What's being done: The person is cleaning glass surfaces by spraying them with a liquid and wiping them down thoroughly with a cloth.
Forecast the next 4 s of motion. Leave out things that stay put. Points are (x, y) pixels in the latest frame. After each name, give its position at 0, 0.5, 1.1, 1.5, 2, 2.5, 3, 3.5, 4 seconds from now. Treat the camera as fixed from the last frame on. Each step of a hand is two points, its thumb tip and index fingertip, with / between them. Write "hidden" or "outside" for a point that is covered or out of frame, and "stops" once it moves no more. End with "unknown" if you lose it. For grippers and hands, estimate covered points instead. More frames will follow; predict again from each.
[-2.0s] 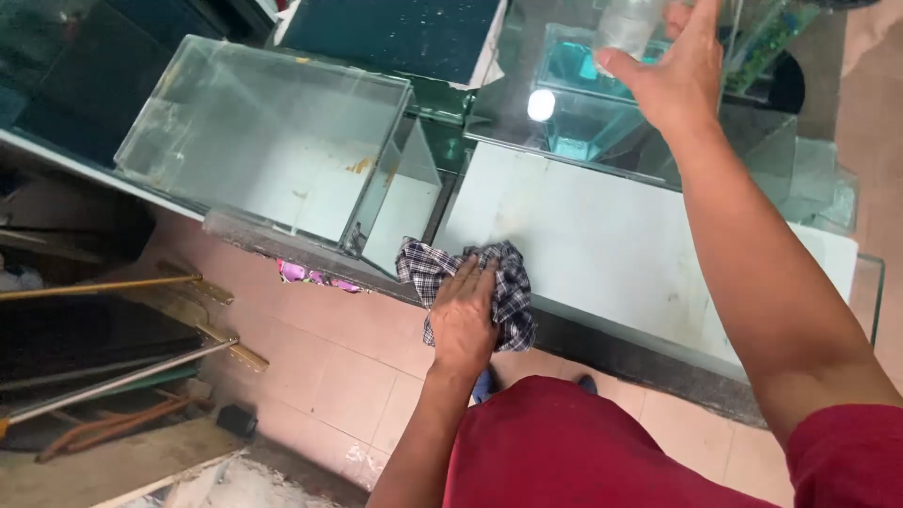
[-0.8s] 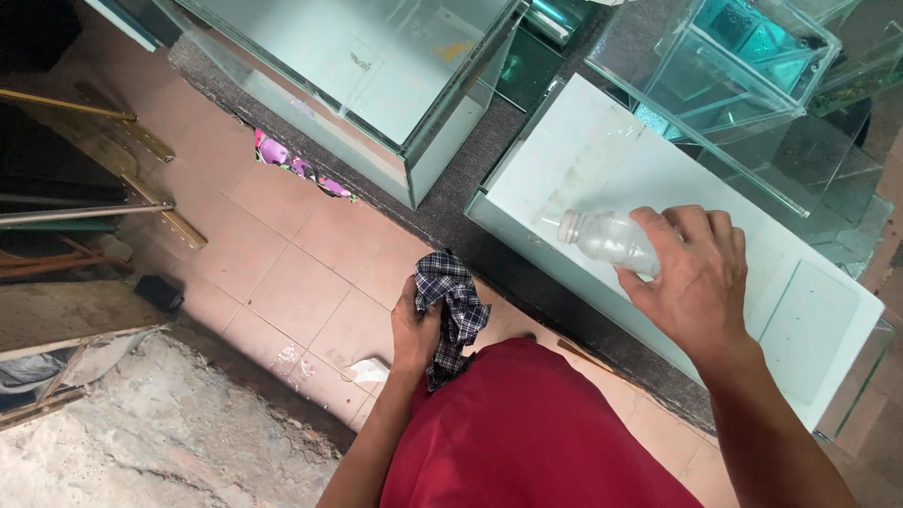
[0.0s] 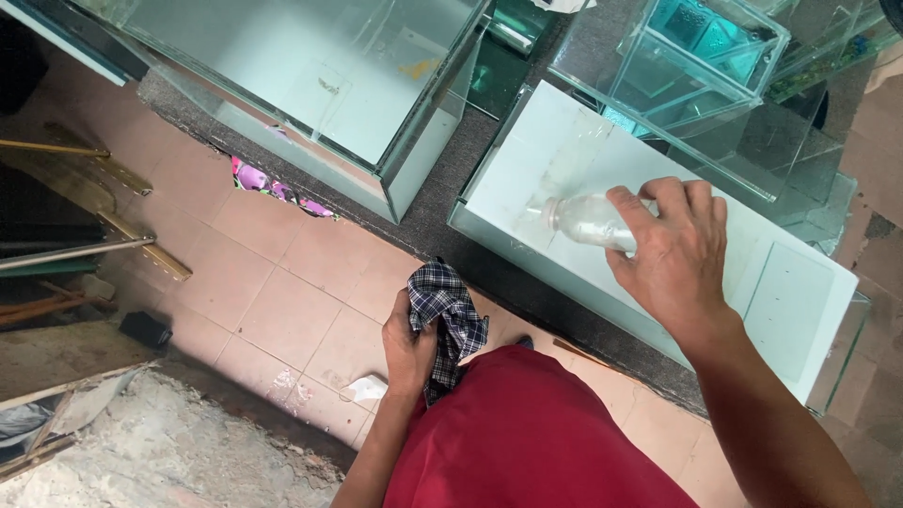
clear plastic squeeze bottle: (597, 222) (667, 212) (761, 55) (786, 50) stops
dark plaid cloth: (446, 316) (466, 291) (512, 221) (534, 216) (547, 193) (545, 200) (544, 210) (549, 218) (566, 235)
left hand: (433, 316)/(430, 301) (457, 313)/(443, 259) (497, 261)/(541, 189) (511, 247)/(559, 178) (542, 204)/(578, 143) (536, 211)/(570, 147) (522, 220)/(556, 156) (533, 239)/(571, 167) (560, 259)/(601, 195)
right hand: (618, 243)/(614, 200) (639, 247)/(690, 205) (727, 51)/(791, 42) (683, 248)/(739, 225) (624, 270)/(654, 242) stops

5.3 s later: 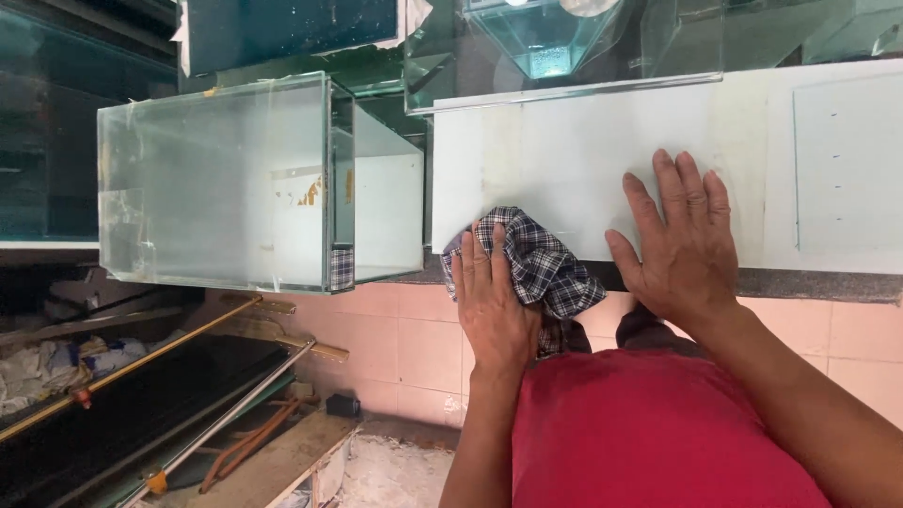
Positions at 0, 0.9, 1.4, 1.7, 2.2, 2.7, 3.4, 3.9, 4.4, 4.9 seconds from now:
dark plaid cloth: (525, 268) (516, 260) (572, 306) (587, 344) (621, 217) (607, 184) (550, 242) (804, 397) outside outside
left hand: (515, 295)/(496, 223) (493, 290)/(465, 214) (524, 329)/(523, 279) (568, 342)/(560, 305) (493, 206)/(445, 179) (483, 178)/(445, 142) (492, 169)/(450, 145) (802, 293)/(809, 176) outside (875, 230)/(852, 133)
right hand: (610, 233)/(627, 183) (610, 244)/(627, 181) (615, 253)/(633, 184) (610, 430)/(576, 308) (655, 230)/(638, 175) (625, 147)/(648, 129) (583, 230)/(576, 238) (831, 418)/(838, 392) outside outside

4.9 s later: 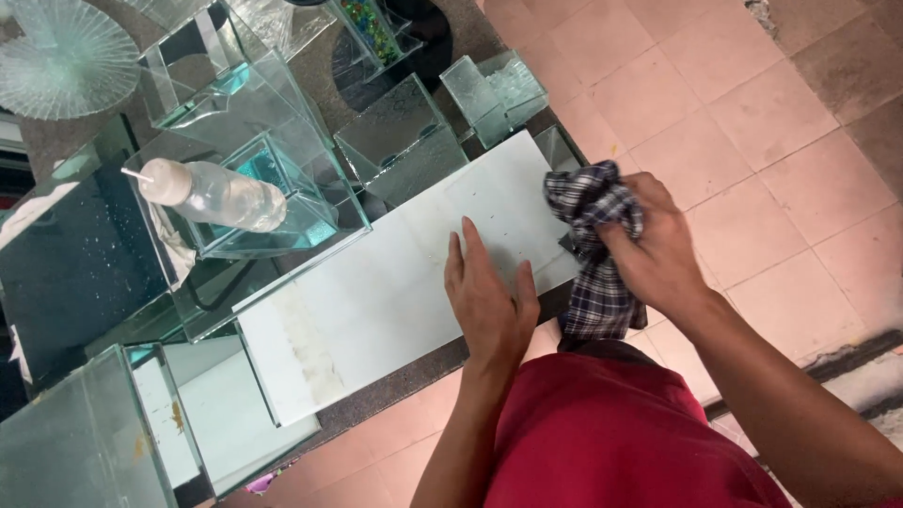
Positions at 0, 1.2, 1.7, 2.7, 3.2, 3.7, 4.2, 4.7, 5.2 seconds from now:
dark plaid cloth: (595, 240) (625, 234) (546, 280) (506, 300) (508, 285) (516, 268) (569, 224) (479, 319) (480, 311)
small clear glass pane: (511, 226) (510, 241) (459, 229) (440, 305) (429, 305) (429, 295) (362, 362) (419, 356) (410, 366)
left hand: (525, 267)/(466, 221) (525, 282)/(488, 246) (462, 291)/(474, 255) (409, 305)/(426, 283) (419, 298)/(433, 276) (407, 299)/(424, 278) (356, 389)/(385, 358) (441, 383)/(439, 393) (435, 381)/(442, 395)
right hand: (602, 222)/(601, 211) (605, 206)/(612, 184) (545, 270)/(562, 229) (460, 242)/(456, 244) (458, 243)/(444, 233) (470, 221)/(456, 213) (558, 160)/(551, 151) (425, 317)/(397, 308) (427, 313)/(403, 312)

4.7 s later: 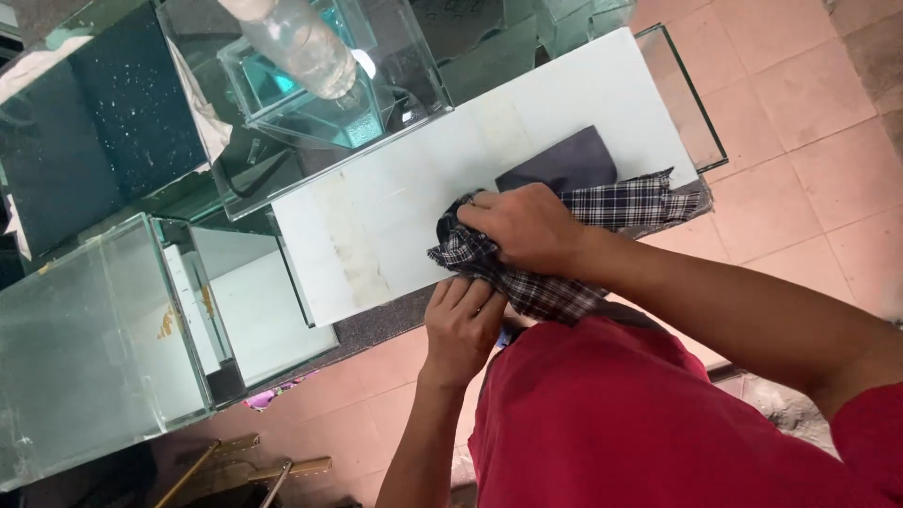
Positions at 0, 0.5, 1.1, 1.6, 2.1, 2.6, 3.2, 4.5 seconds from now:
dark plaid cloth: (550, 233) (546, 228) (590, 187) (596, 181) (577, 183) (582, 175) (556, 201) (575, 148)
small clear glass pane: (494, 257) (483, 266) (460, 253) (321, 248) (319, 249) (328, 267) (315, 243) (315, 243)
left hand: (506, 292)/(499, 306) (499, 290)/(500, 308) (476, 290)/(481, 280) (332, 287)/(335, 281) (322, 299)/(316, 289) (338, 312)/(355, 329) (564, 282)/(498, 202) (489, 136)/(479, 97)
right hand: (490, 226)/(461, 213) (486, 226)/(460, 222) (528, 151)/(503, 113) (555, 152)/(539, 114) (520, 157)/(515, 101) (528, 141)/(527, 87) (542, 164)/(510, 138) (517, 195)/(527, 169)

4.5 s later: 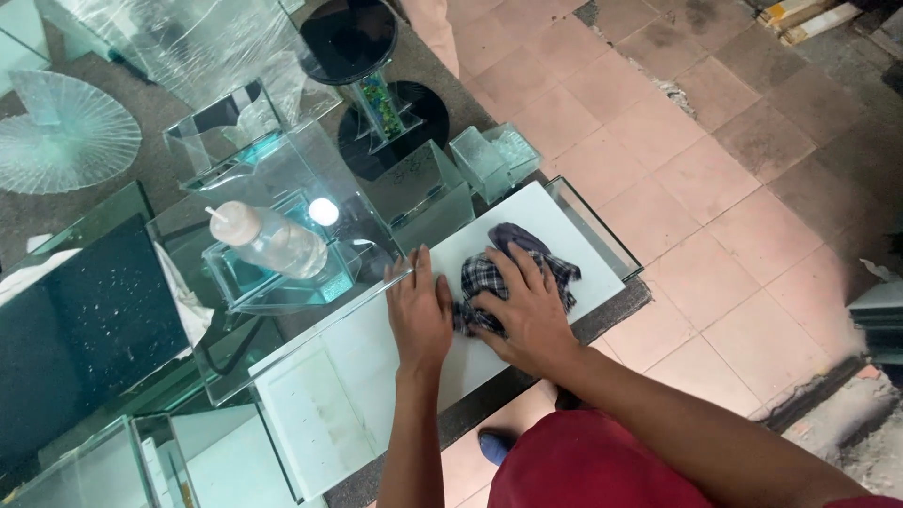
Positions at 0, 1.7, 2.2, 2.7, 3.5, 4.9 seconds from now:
dark plaid cloth: (515, 279) (540, 263) (532, 265) (552, 225) (537, 250) (502, 241)
left hand: (442, 279)/(427, 249) (459, 271)/(437, 249) (477, 322)/(446, 310) (485, 313)/(454, 305) (497, 368)/(422, 323) (500, 364)/(427, 318)
right hand: (476, 327)/(479, 303) (526, 281)/(523, 279) (517, 282)/(512, 264) (535, 255)/(541, 218) (513, 276)/(523, 237) (461, 266)/(478, 230)

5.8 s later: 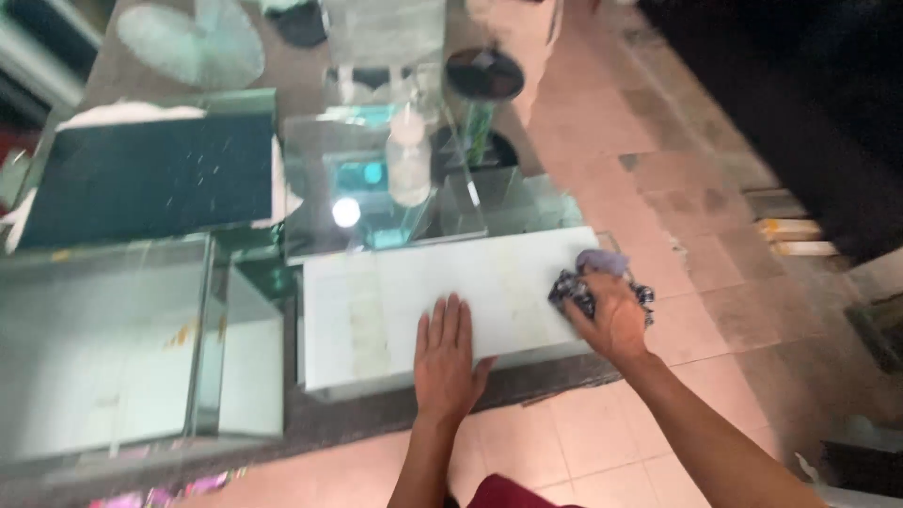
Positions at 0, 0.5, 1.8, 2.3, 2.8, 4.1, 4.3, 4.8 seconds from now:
dark plaid cloth: (595, 285) (600, 309) (566, 253) (513, 276) (410, 304) (363, 309) (362, 313) (368, 364)
small clear glass pane: (350, 319) (350, 319) (350, 319) (350, 319) (335, 320) (260, 382) (272, 461) (46, 357)
left hand: (492, 361)/(466, 308) (456, 481)/(423, 447) (393, 344)/(312, 307) unknown
right hand: (565, 305)/(577, 283) (577, 331)/(593, 292) (534, 254)/(561, 238) (485, 298)/(503, 268) (379, 334)/(389, 289) (356, 350)/(332, 295) (354, 350)/(334, 308) (366, 413)/(339, 366)

